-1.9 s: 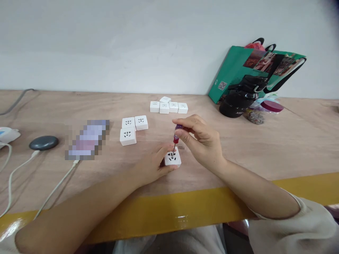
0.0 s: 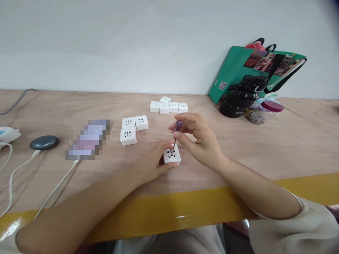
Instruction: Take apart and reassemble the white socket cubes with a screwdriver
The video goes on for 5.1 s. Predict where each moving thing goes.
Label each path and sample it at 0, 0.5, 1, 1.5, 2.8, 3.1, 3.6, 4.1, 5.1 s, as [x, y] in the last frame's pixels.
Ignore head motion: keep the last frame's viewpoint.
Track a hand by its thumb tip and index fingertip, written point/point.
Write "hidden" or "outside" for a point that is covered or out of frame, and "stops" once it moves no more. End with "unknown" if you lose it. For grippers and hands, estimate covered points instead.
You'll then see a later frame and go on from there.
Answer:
purple and red screwdriver: [177, 133] [195, 128] [204, 126] [225, 134] [212, 126] [213, 125] [196, 140] [198, 144] [193, 151]
white socket cube cover: [172, 156] [168, 147] [196, 133] [213, 122] [203, 122] [205, 122] stops
white socket cube cover: [141, 123] [141, 123] [141, 123] [141, 123] hidden hidden [180, 162] stops
socket base with metal contacts: hidden [170, 160] [173, 158] [169, 148] [162, 127] stops
left hand: [177, 164]/[174, 150] [169, 143]/[169, 142] [174, 152]/[171, 136] [173, 152]/[173, 142] [158, 128]/[150, 118] [148, 141]/[154, 133] [177, 172]/[174, 153] [180, 174]/[173, 157] [182, 172]/[183, 157]
right hand: [178, 135]/[176, 122] [171, 156]/[166, 139] [194, 129]/[200, 132] [211, 121]/[212, 122] [206, 129]/[203, 123] [203, 122]/[202, 118] [198, 123]/[198, 133] [199, 127]/[199, 139] [204, 137]/[180, 135]

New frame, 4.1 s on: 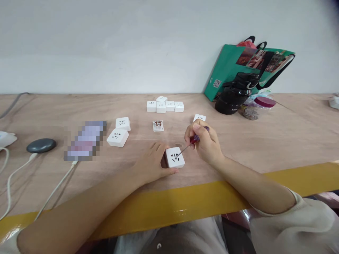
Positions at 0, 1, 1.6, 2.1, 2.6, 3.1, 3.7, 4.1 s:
purple and red screwdriver: [192, 140] [186, 146] [179, 143] [178, 139] [178, 135] [178, 136] [180, 132] [183, 131]
white socket cube cover: [175, 157] [176, 159] [175, 158] [174, 157] [173, 156] [172, 155] [171, 154] [170, 152]
left hand: [177, 170]/[170, 154] [179, 168]/[179, 154] [177, 167]/[177, 154] [177, 167]/[176, 158] [176, 165]/[175, 156] [176, 164]/[175, 153] [175, 163]/[172, 153] [174, 160]/[171, 150]
right hand: [193, 124]/[193, 135] [196, 133]/[174, 132] [179, 138]/[171, 132] [181, 133]/[175, 126] [176, 136]/[174, 129] [180, 135]/[176, 122] [176, 135]/[176, 119] [183, 131]/[182, 117]

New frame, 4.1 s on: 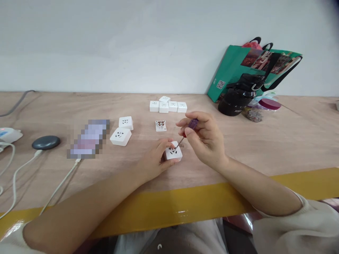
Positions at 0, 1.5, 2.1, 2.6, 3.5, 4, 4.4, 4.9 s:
purple and red screwdriver: [188, 131] [181, 136] [181, 134] [180, 136] [204, 128] [212, 125] [218, 124] [226, 122]
white socket cube cover: [173, 152] [173, 153] [174, 152] [173, 151] [170, 146] [204, 133] [209, 128] [215, 124]
socket base with metal contacts: hidden hidden hidden hidden [170, 157] [176, 156] [174, 152] [172, 151]
left hand: [176, 160]/[174, 150] [176, 162]/[172, 155] [177, 161]/[172, 154] [177, 161]/[172, 153] [172, 142]/[171, 140] [180, 170]/[181, 147] [175, 159]/[178, 147] [173, 157]/[175, 145]
right hand: [188, 131]/[187, 117] [183, 134]/[181, 128] [182, 137]/[179, 127] [183, 134]/[177, 125] [173, 152]/[165, 139] [201, 127]/[203, 130] [206, 122]/[211, 127] [221, 112]/[222, 119]

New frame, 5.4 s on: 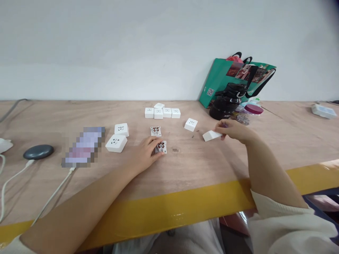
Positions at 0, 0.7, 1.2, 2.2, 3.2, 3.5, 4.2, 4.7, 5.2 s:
purple and red screwdriver: [224, 126] [218, 132] [201, 137] [186, 148] [175, 148] [172, 145] [174, 145] [174, 142] [174, 139]
white socket cube cover: [116, 143] [116, 143] [159, 157] [172, 163] stops
socket base with metal contacts: [161, 147] [154, 135] stops
left hand: [163, 151]/[164, 141] [153, 137]/[147, 125] [163, 166]/[160, 150] [179, 174]/[174, 156] [178, 173]/[179, 157] [177, 172]/[177, 160] [175, 173]/[178, 155] [173, 172]/[177, 155] [174, 172]/[175, 157]
right hand: [212, 130]/[216, 132] [208, 137]/[210, 136] [208, 119]/[203, 127] [189, 135]/[188, 141] [173, 139]/[171, 129] [177, 137]/[167, 136] [176, 140]/[171, 134] [170, 145]/[168, 132] [175, 141]/[169, 127]

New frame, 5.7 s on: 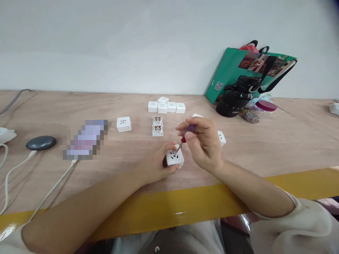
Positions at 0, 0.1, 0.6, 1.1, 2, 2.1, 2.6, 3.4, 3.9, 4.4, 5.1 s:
purple and red screwdriver: [184, 138] [185, 135] [201, 131] [209, 129] [197, 139] [198, 139] [198, 142] [187, 148] [195, 146] [192, 155] [190, 160]
white socket cube cover: [175, 157] [175, 156] [170, 146] [201, 136] [191, 136] [193, 135] [194, 139] [196, 132] stops
white socket cube cover: [124, 124] [124, 124] [124, 124] [124, 124] [124, 124] [124, 124] [124, 124] [133, 150] [177, 168] stops
socket base with metal contacts: hidden hidden [173, 160] [174, 160] [166, 149] [160, 143] [166, 145] [157, 142] stops
left hand: [177, 166]/[178, 151] [177, 165]/[178, 150] [171, 144]/[174, 142] [180, 173]/[180, 148] [167, 152]/[170, 142] [162, 149]/[164, 138] [167, 149]/[169, 139] [135, 155]/[139, 143] [177, 178]/[176, 156] [177, 177]/[177, 157] [179, 178]/[183, 165]
right hand: [186, 135]/[186, 120] [184, 135]/[185, 124] [172, 151]/[168, 140] [199, 133]/[205, 135] [192, 140]/[191, 135] [194, 140]/[193, 135] [198, 142]/[192, 137] [179, 147]/[178, 149] [197, 127]/[197, 140] [201, 143]/[190, 146] [191, 158]/[182, 150]

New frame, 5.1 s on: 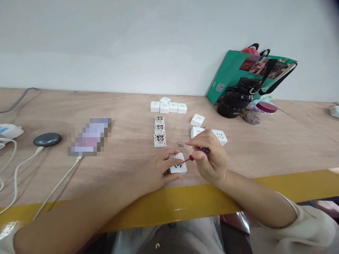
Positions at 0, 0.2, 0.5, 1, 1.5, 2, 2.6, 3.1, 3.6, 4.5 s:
purple and red screwdriver: [192, 157] [193, 157] [188, 151] [188, 149] [187, 146] [191, 141] [192, 146] [192, 149] [209, 132] [207, 130]
white socket cube cover: [178, 164] [178, 164] [178, 164] [177, 164] [177, 163] [177, 161] [177, 159] [184, 147] [198, 141] [194, 136]
socket base with metal contacts: hidden hidden hidden hidden hidden hidden [178, 171] [177, 167] [176, 165] [174, 164]
left hand: [180, 175]/[184, 163] [180, 174]/[184, 163] [180, 175]/[183, 163] [180, 176]/[182, 158] [179, 175]/[182, 158] [179, 173]/[177, 159] [178, 167]/[177, 158] [178, 164]/[173, 143] [177, 175]/[181, 159] [175, 171]/[179, 158]
right hand: [194, 154]/[185, 147] [192, 158]/[195, 131] [192, 150]/[187, 139] [193, 146]/[192, 129] [185, 150]/[188, 132] [196, 140]/[197, 123] [205, 137]/[196, 131] [188, 147]/[182, 145] [197, 132]/[200, 140] [196, 129]/[198, 132]

